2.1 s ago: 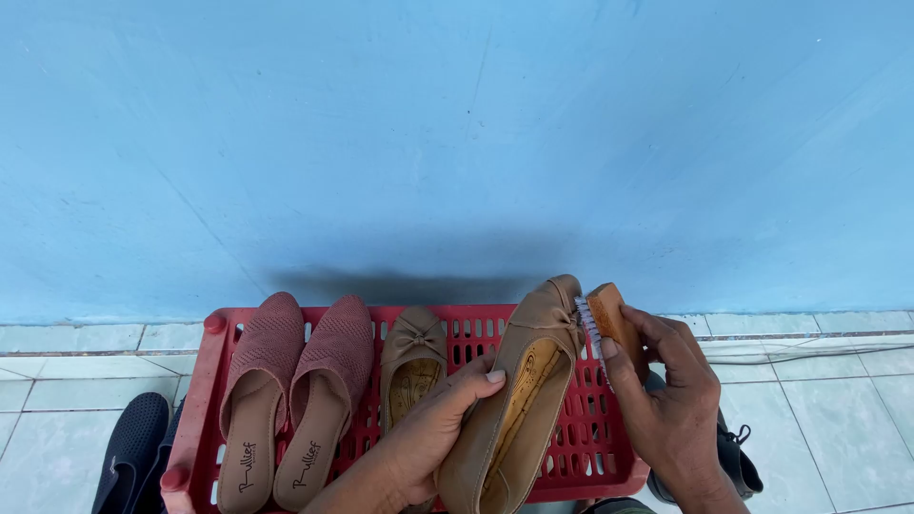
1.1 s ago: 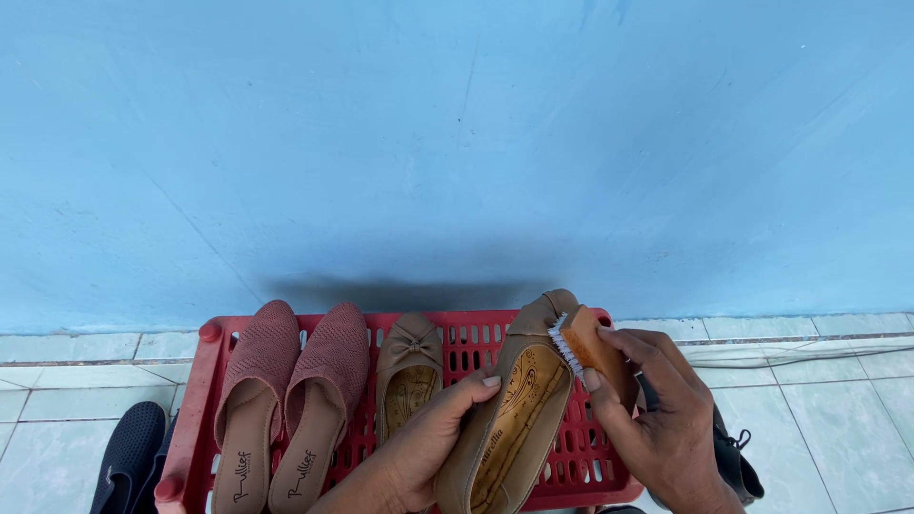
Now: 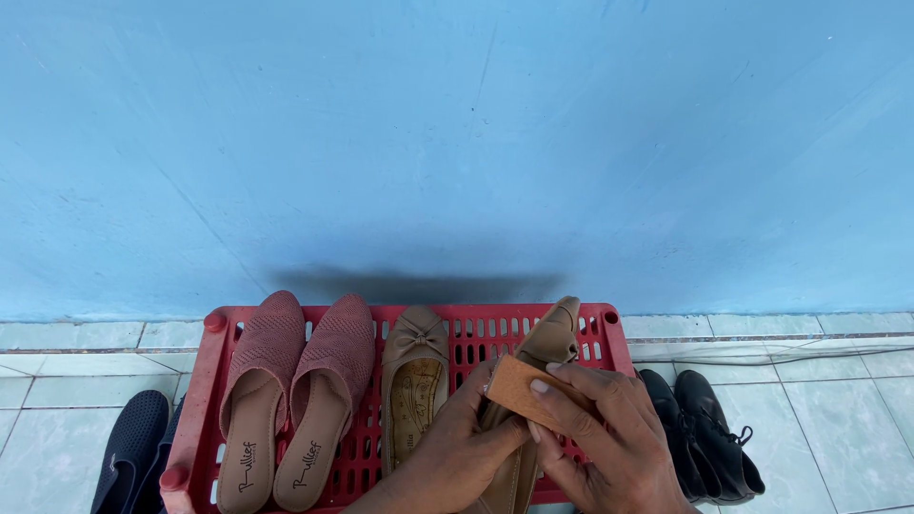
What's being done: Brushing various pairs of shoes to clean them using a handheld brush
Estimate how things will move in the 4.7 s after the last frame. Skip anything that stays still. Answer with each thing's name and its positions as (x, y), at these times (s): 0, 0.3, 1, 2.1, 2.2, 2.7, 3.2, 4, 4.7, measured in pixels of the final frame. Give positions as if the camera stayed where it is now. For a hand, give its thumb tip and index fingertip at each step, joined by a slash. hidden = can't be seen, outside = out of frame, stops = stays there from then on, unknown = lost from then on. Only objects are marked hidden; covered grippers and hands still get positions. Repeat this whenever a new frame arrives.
wooden shoe brush with white bristles: (531, 391) (619, 318) (592, 342) (581, 352) (573, 357) (581, 368) (580, 354) (537, 441) (546, 403)
tan ballet flat with bow: (526, 421) (532, 407) (513, 396) (506, 408) (504, 410) (503, 412) (511, 416) (482, 410) (485, 415)
left hand: (536, 417)/(538, 367) (544, 423)/(535, 366) (512, 368)/(524, 355) (517, 362)/(525, 363) (514, 357)/(537, 361) (513, 357)/(534, 376) (523, 368)/(546, 391) (491, 338)/(518, 372) (500, 357)/(531, 384)
right hand: (535, 423)/(537, 385) (631, 341)/(640, 309) (600, 357)/(609, 327) (596, 364)/(596, 334) (588, 372)/(589, 339) (587, 390)/(599, 354) (589, 375)/(598, 338) (536, 472)/(548, 423) (544, 435)/(564, 386)

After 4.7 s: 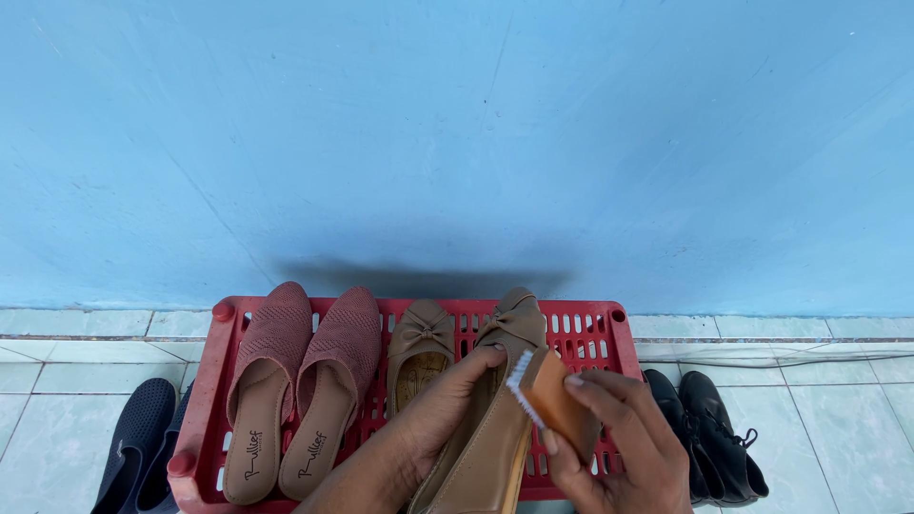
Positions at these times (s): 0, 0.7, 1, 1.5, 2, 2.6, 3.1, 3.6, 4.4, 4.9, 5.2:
wooden shoe brush with white bristles: (553, 400) (555, 378) (513, 483) (528, 446) (542, 386) (539, 400) (563, 375) (549, 424) (542, 405) (546, 390) (555, 372)
tan ballet flat with bow: (490, 410) (483, 406) (475, 398) (476, 399) (482, 402) (483, 403) (491, 396) (481, 369) (499, 375) (522, 379) (531, 379)
left hand: (507, 352)/(537, 380) (505, 356)/(517, 377) (495, 334)/(515, 352) (489, 356)/(502, 365) (495, 354)/(510, 364) (492, 365)/(501, 370) (468, 322)/(510, 343) (445, 313)/(508, 323) (468, 336)/(508, 309) (500, 364)/(499, 306) (510, 369)/(514, 317)
right hand: (550, 431)/(571, 383) (552, 414)/(577, 362) (525, 496)/(526, 456) (527, 477)/(542, 421) (546, 419)/(563, 367) (541, 437)/(559, 381) (568, 404)/(582, 357) (552, 457)/(576, 411) (537, 437)/(553, 383) (550, 420)/(553, 383) (566, 398)/(568, 361)

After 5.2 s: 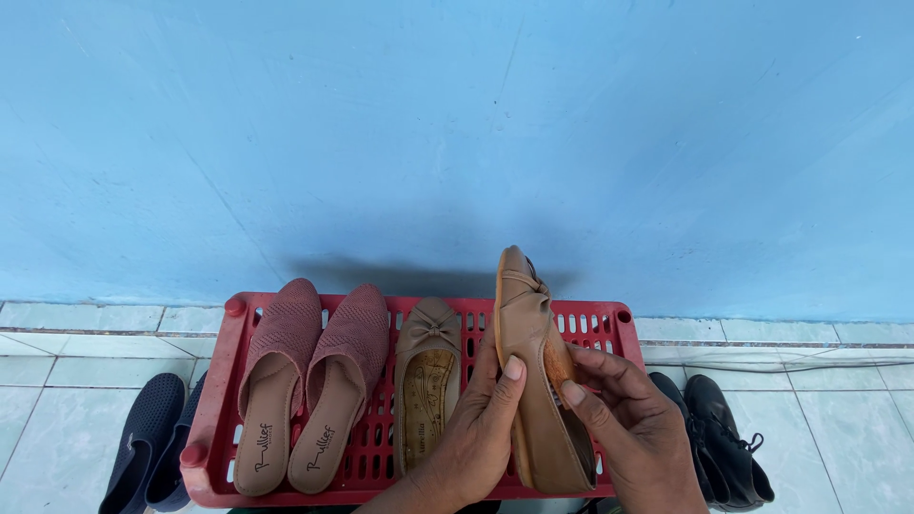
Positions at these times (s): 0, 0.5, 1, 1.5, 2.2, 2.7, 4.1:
wooden shoe brush with white bristles: (558, 366) (569, 360) (602, 313) (601, 317) (552, 361) (561, 347) (607, 317)
tan ballet flat with bow: (536, 371) (494, 358) (520, 400) (515, 397) (509, 406) (508, 393) (521, 397)
left hand: (515, 360)/(518, 311) (473, 325)/(468, 288) (513, 366)/(541, 349) (492, 353)/(534, 388) (508, 368)/(536, 356) (498, 353)/(532, 359) (512, 368)/(534, 345)
right hand: (569, 391)/(572, 355) (600, 380)/(582, 350) (620, 367)/(630, 319) (616, 362)/(626, 316) (570, 413)/(570, 358) (574, 397)/(582, 345) (616, 350)/(622, 314)

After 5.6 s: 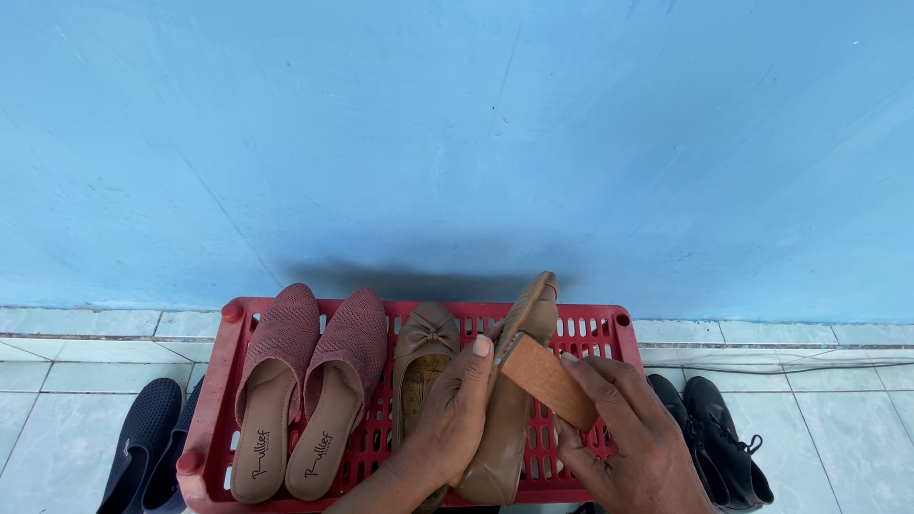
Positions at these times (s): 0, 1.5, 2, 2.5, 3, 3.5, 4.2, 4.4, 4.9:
wooden shoe brush with white bristles: (547, 378) (581, 356) (574, 354) (564, 359) (565, 403) (543, 448) (588, 488) outside (529, 510)
tan ballet flat with bow: (508, 394) (510, 389) (509, 397) (509, 402) (497, 388) (483, 378) (501, 418) (500, 425) (503, 502)
left hand: (481, 342)/(523, 334) (506, 341)/(519, 327) (505, 344)/(526, 347) (505, 345)/(527, 339) (486, 321)/(523, 357) (465, 312)/(507, 332) (453, 363)/(511, 361) (468, 384)/(492, 354) (460, 440)/(529, 435)
right hand: (564, 424)/(568, 356) (590, 395)/(603, 341) (578, 395)/(599, 342) (578, 399)/(587, 349) (587, 447)/(578, 383) (551, 504)/(562, 425) outside/(601, 467) outside outside/(558, 498)

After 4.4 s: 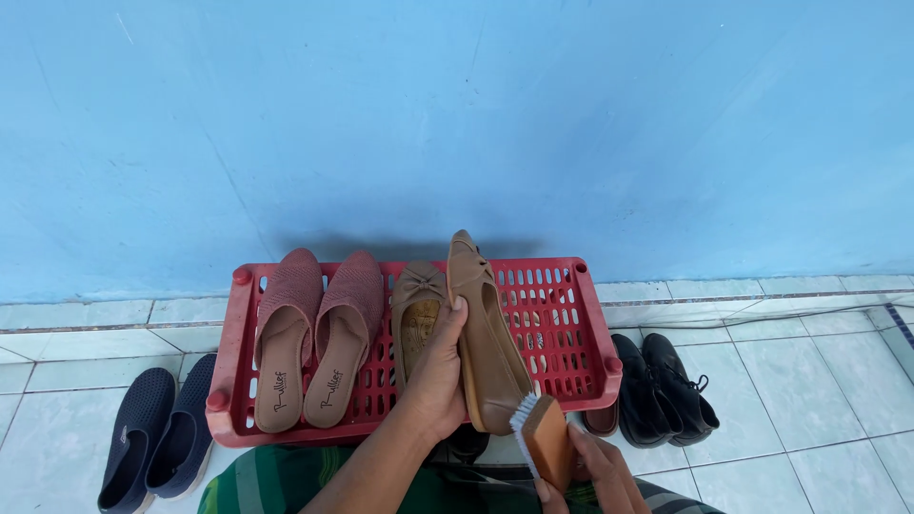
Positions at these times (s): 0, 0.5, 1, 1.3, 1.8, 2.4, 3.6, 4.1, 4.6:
wooden shoe brush with white bristles: (544, 441) (513, 388) (529, 453) (566, 461) (543, 463) (619, 419) (598, 299) (522, 303) (488, 322)
tan ballet flat with bow: (486, 336) (471, 400) (483, 378) (475, 371) (490, 374) (555, 387) (555, 322) (529, 288) (529, 288)
tan ballet flat with bow: (417, 333) (417, 333) (417, 333) (417, 333) (417, 333) (417, 333) (438, 343) (459, 332) (468, 322)
left hand: (458, 302)/(475, 288) (456, 341)/(510, 344) (478, 341)/(477, 313) (451, 330)/(476, 326) (465, 331)/(510, 344) (519, 388)/(513, 355) (413, 354)/(408, 348) (424, 351)/(443, 345) (437, 334)/(453, 335)
right hand: (544, 479)/(572, 424) (518, 428)/(534, 373) (531, 496)/(553, 434) (549, 498)/(578, 443) (531, 498)/(554, 440) (582, 427)/(604, 404) (579, 303)/(610, 305) (530, 285)/(515, 288) (495, 346)/(500, 296)

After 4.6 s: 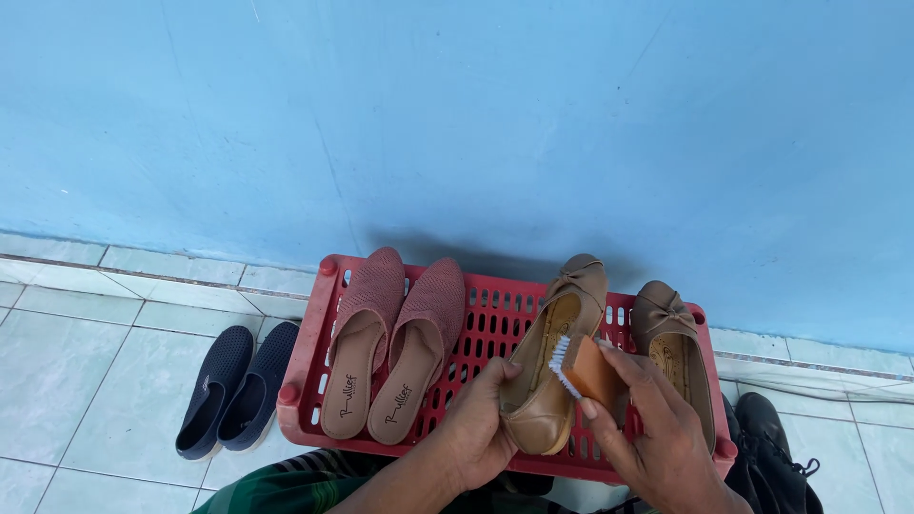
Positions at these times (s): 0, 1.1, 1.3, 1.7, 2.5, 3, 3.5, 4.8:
wooden shoe brush with white bristles: (586, 374) (676, 311) (642, 334) (674, 321) (682, 308) (610, 350) (515, 434) (597, 354)
tan ballet flat with bow: (551, 356) (558, 372) (546, 364) (551, 370) (550, 371) (542, 376) (502, 370) (513, 380)
left hand: (519, 368)/(535, 371) (497, 374)/(532, 352) (492, 371)/(526, 343) (493, 376)/(510, 332) (485, 368)/(522, 346) (511, 391)/(528, 352) (522, 361)/(513, 341) (539, 368)/(502, 341)
right hand: (590, 405)/(604, 346) (674, 335)/(707, 304) (639, 366)/(677, 327) (664, 339)/(700, 309) (683, 328)/(712, 295) (608, 374)/(631, 332) (512, 453)/(522, 410) (602, 366)/(620, 328)

